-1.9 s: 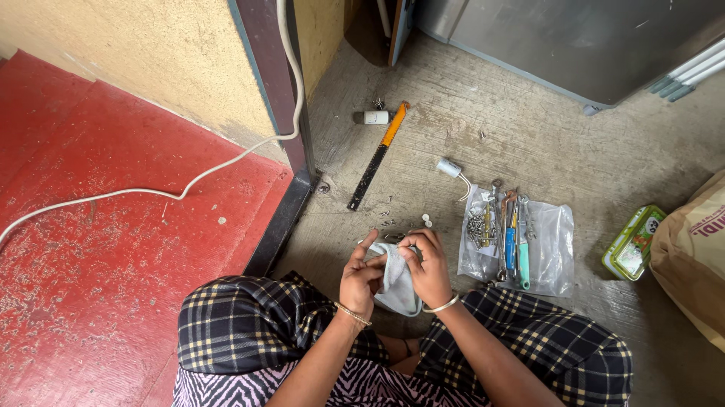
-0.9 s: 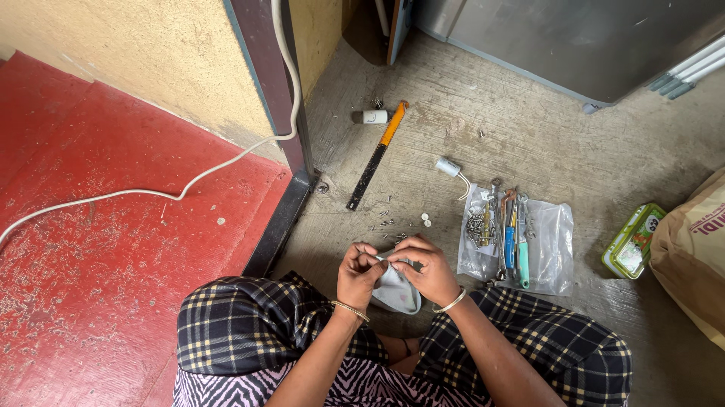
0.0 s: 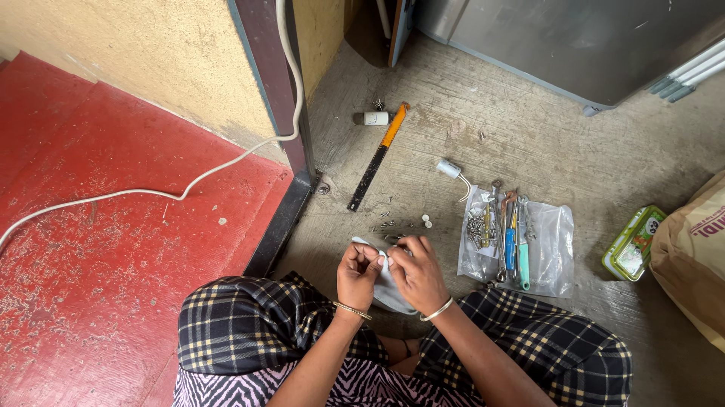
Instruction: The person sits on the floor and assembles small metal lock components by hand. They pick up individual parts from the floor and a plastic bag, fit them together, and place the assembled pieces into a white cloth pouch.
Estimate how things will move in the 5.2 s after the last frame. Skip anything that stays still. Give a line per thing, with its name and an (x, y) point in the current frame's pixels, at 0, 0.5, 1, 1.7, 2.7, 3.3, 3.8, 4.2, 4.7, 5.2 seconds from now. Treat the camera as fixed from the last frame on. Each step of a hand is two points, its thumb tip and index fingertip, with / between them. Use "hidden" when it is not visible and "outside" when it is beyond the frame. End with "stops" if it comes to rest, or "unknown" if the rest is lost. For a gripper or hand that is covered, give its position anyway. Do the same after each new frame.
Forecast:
left hand: (383, 260)/(374, 257) (391, 269)/(378, 255) (379, 262)/(375, 259) (402, 282)/(402, 276) (389, 264)/(375, 241) (382, 271)/(378, 262) (394, 275)/(389, 259) (385, 271)/(380, 249) (386, 268)/(361, 238) (383, 267)/(360, 239)
right hand: (390, 259)/(391, 254) (392, 257)/(394, 270) (389, 263)/(386, 258) (407, 190)/(404, 181) (395, 262)/(403, 251) (446, 230)/(446, 230) (425, 235)/(424, 230) (411, 238)/(410, 233) (394, 261)/(404, 257) (389, 260)/(400, 258)

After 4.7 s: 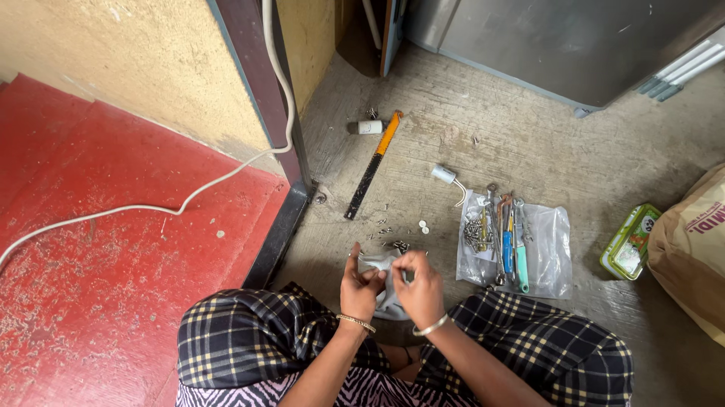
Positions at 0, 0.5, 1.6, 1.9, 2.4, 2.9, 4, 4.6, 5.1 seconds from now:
white cloth pouch: (387, 289) (385, 290) (391, 286) (393, 286) (393, 295) (395, 293) (393, 321) (398, 314) (396, 314)
left hand: (383, 275)/(357, 246) (380, 274)/(356, 247) (389, 270)/(368, 240) (386, 267)/(368, 261) (380, 268)/(376, 270) (385, 279)/(379, 257) (370, 297)/(375, 282) (397, 284)/(398, 286) (390, 276)/(392, 278)
right hand: (390, 267)/(400, 264) (385, 267)/(396, 265) (400, 264)/(407, 257) (393, 269)/(395, 258) (384, 271)/(389, 266) (386, 258)/(403, 271) (429, 254)/(423, 248) (407, 280)/(404, 272) (397, 273)/(395, 268)

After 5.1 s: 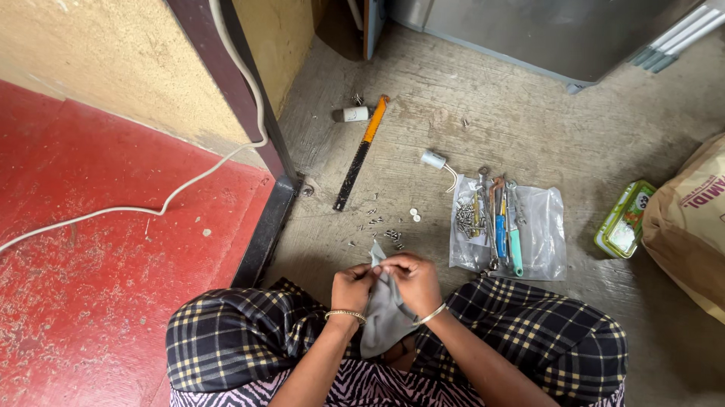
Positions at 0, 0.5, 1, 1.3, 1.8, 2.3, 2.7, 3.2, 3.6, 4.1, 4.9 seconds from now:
white cloth pouch: (385, 308) (384, 309) (388, 306) (390, 304) (388, 299) (385, 291) stops
left hand: (378, 269)/(381, 271) (381, 275)/(378, 269) (374, 269)/(375, 267) (382, 271)/(385, 261) (378, 265)/(379, 273) (376, 264)/(373, 265) (386, 272)/(379, 259) (379, 268)/(376, 261) (383, 269)/(380, 258) (377, 267)/(379, 263) (377, 265)/(374, 257)

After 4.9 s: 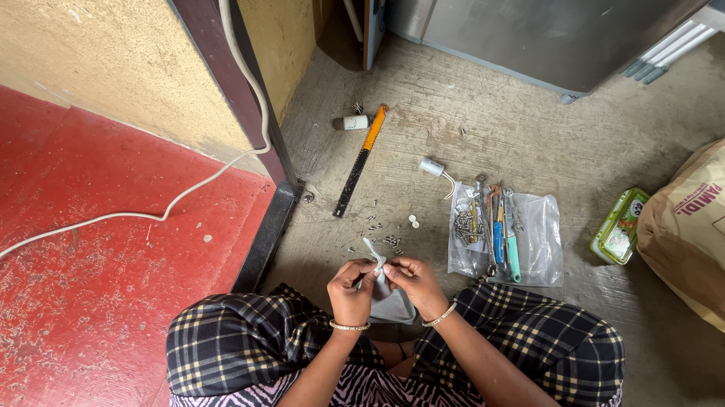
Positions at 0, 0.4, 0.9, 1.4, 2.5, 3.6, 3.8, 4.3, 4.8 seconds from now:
left hand: (378, 269)/(375, 262) (365, 267)/(366, 266) (376, 280)/(361, 270) (372, 270)/(365, 279) (372, 267)/(375, 281) (372, 268)/(372, 269) (374, 269)/(373, 261) (373, 270)/(373, 267) (376, 271)/(371, 273)
right hand: (387, 269)/(383, 269) (395, 268)/(396, 264) (459, 221)/(456, 214) (408, 234)/(402, 231) (380, 261)/(389, 255) (391, 252)/(411, 243) (384, 261)/(400, 250) (376, 268)/(373, 262) (375, 268)/(377, 264)

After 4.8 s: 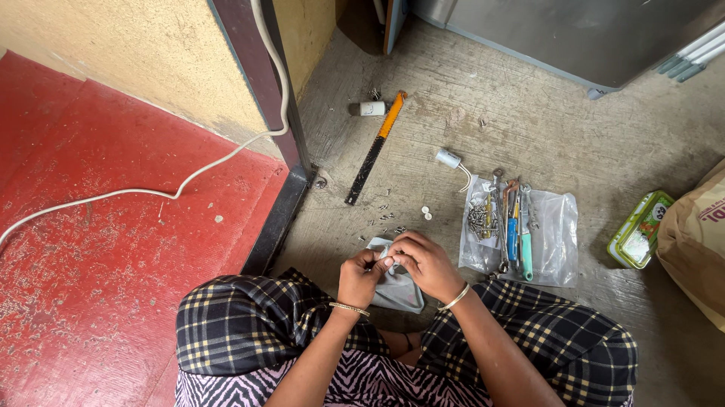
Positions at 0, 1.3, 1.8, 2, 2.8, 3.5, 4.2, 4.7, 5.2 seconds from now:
left hand: (391, 261)/(385, 262) (381, 259)/(381, 253) (376, 259)/(372, 271) (382, 255)/(373, 273) (382, 277)/(384, 264) (385, 272)/(386, 252) (390, 267)/(362, 234) (388, 268)/(360, 229) (387, 265)/(351, 233)
right hand: (392, 258)/(394, 253) (386, 254)/(390, 251) (391, 265)/(387, 254) (394, 263)/(389, 255) (485, 225)/(495, 215) (403, 229)/(402, 226) (399, 257)/(410, 251) stops

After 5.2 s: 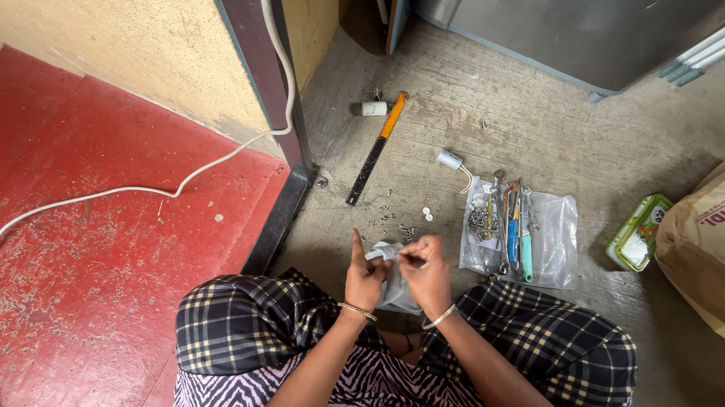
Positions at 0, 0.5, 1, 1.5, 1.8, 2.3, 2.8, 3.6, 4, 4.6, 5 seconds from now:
left hand: (387, 266)/(351, 233) (388, 266)/(354, 233) (383, 273)/(364, 229) (391, 263)/(378, 246) (394, 270)/(369, 255) (394, 268)/(374, 256) (388, 263)/(373, 251) (391, 267)/(382, 256) (386, 261)/(379, 251) (394, 264)/(401, 255) (392, 260)/(393, 259)
right hand: (398, 256)/(413, 249) (398, 257)/(414, 251) (400, 255)/(411, 244) (398, 260)/(404, 251) (403, 268)/(399, 262) (397, 269)/(400, 263) (393, 264)/(398, 258) (391, 256)/(399, 262) (391, 261)/(393, 254) (464, 205)/(465, 221) (490, 176)/(492, 168)

